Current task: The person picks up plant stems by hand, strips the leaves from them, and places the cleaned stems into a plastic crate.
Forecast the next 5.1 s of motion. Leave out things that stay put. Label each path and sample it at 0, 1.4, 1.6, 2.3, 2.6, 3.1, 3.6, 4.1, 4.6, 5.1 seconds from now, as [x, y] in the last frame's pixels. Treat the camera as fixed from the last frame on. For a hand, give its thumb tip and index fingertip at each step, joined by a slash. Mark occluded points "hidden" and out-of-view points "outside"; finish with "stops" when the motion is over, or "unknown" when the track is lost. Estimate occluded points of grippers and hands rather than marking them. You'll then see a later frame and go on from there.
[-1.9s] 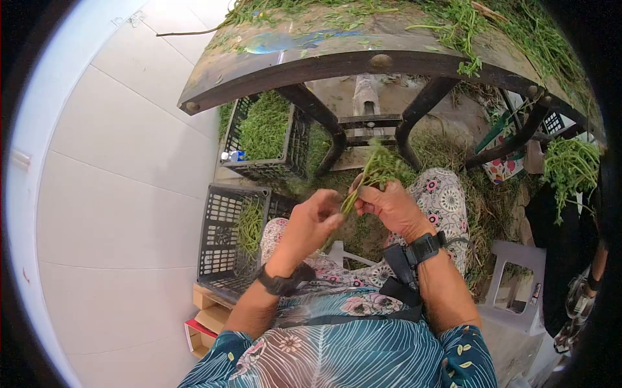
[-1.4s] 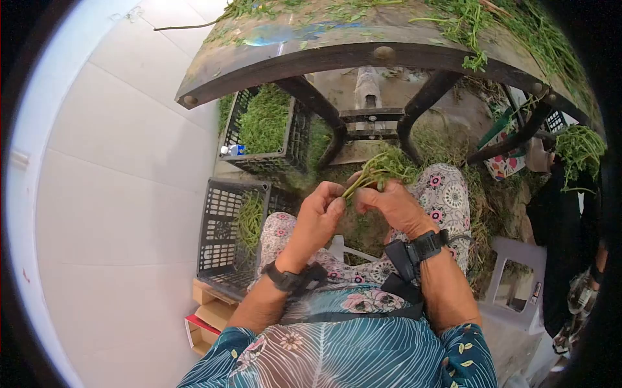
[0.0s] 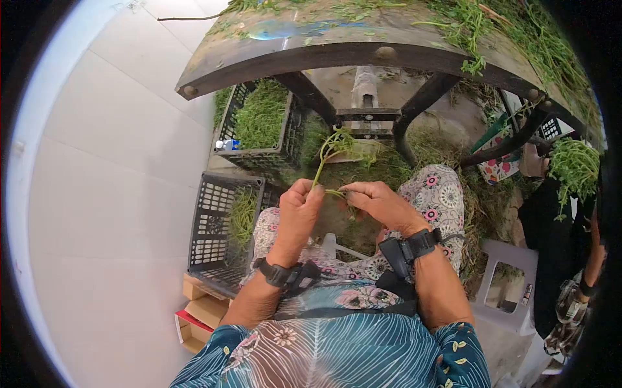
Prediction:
thin green plant stem: [317, 180] [306, 190] [320, 202] [315, 204] [324, 207] [308, 200] [311, 200] [328, 206] [309, 198] [327, 206]
handful of stripped leaves: hidden hidden hidden hidden hidden [370, 194] [369, 196] [368, 197] [368, 199] [387, 198]
left hand: [319, 188]/[321, 194] [304, 196]/[301, 195] [316, 209]/[312, 208] [312, 211]/[308, 210] [318, 214]/[315, 214] [306, 208]/[304, 209] [308, 208]/[305, 208] [322, 213]/[318, 212] [305, 206]/[302, 206] [321, 212]/[317, 212]
right hand: [349, 198]/[340, 197] [382, 161]/[376, 158] [375, 162]/[368, 161] [351, 193]/[347, 193] [356, 190]/[353, 190] [364, 173]/[358, 170] [350, 199]/[344, 197] [372, 178]/[367, 180] [358, 182]/[351, 178] [357, 185]/[354, 187]

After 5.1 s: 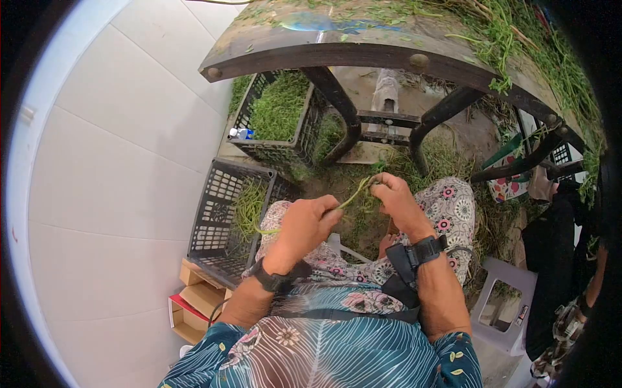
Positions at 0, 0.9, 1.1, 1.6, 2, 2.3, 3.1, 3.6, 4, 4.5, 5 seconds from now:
thin green plant stem: [343, 205] [302, 217] [289, 196] [205, 154] [288, 153] [341, 155] [328, 175] [317, 178] [246, 175] hidden hidden
handful of stripped leaves: [401, 203] [424, 205] [412, 202] [306, 126] hidden hidden hidden hidden hidden hidden hidden
left hand: [336, 211]/[332, 210] [298, 223]/[294, 228] [287, 204]/[285, 211] [209, 159]/[216, 170] [290, 167]/[296, 178] [316, 186]/[324, 191] [334, 225]/[331, 221] [317, 184]/[324, 182] [236, 177]/[238, 178] [263, 205]/[267, 196] [297, 221]/[297, 209]
right hand: [375, 187]/[371, 189] [431, 191]/[428, 195] [415, 191]/[413, 191] [318, 126]/[314, 129] [287, 149]/[278, 150] [376, 117]/[362, 113] [341, 194]/[342, 205] [342, 203]/[348, 218] [378, 161]/[369, 168] [535, 37]/[527, 39] [527, 16]/[519, 17]

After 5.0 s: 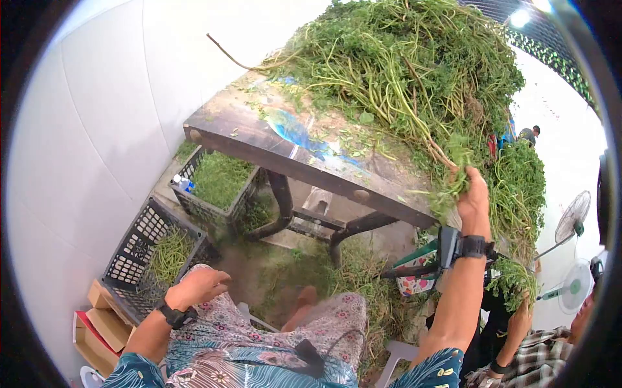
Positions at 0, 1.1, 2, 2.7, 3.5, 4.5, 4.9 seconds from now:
thick branching stem with brown base: [423, 141] [383, 185] [350, 219] [240, 248] [267, 265] [232, 252] [225, 248]
bunch of leafy side shoots: hidden hidden hidden hidden hidden [322, 280] [261, 303]
left hand: [226, 290]/[228, 280] [295, 280]/[306, 274] [277, 300]/[287, 280] [246, 257]/[253, 251] [267, 275]/[267, 276] [242, 253]/[248, 259] [222, 231]/[234, 236]
right hand: [469, 165]/[462, 164] [331, 278]/[328, 268] [348, 262]/[342, 257] [303, 290]/[299, 276] [281, 291]/[286, 286] [313, 274]/[311, 266] [266, 305]/[261, 293]

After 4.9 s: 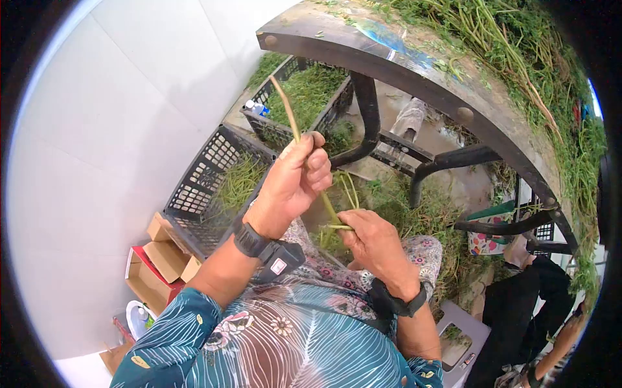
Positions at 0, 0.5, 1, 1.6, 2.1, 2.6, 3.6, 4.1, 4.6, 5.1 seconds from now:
thick branching stem with brown base: [306, 160] [300, 159] [318, 162] [306, 158] [307, 159] [304, 156] [314, 165] [347, 190] [259, 162] hidden
bunch of leafy side shoots: [342, 228] [352, 222] [371, 218] [393, 212] [368, 210] [367, 206] [351, 230] [361, 234] [382, 230] [385, 184]
left hand: [306, 134]/[320, 141] [299, 129]/[311, 136] [324, 145]/[336, 154] [284, 117]/[295, 121] [297, 123]/[310, 128] [297, 125]/[311, 130] [297, 126]/[308, 130] [356, 174]/[365, 187] [260, 150]/[268, 146] [337, 204]/[354, 216]
right hand: [348, 231]/[344, 215] [357, 225]/[356, 219] [366, 215]/[368, 216] [382, 209]/[378, 196] [363, 209]/[359, 201] [363, 204]/[361, 199] [343, 213]/[341, 206] [310, 274]/[303, 267] [410, 190]/[404, 193] [459, 161]/[446, 163]

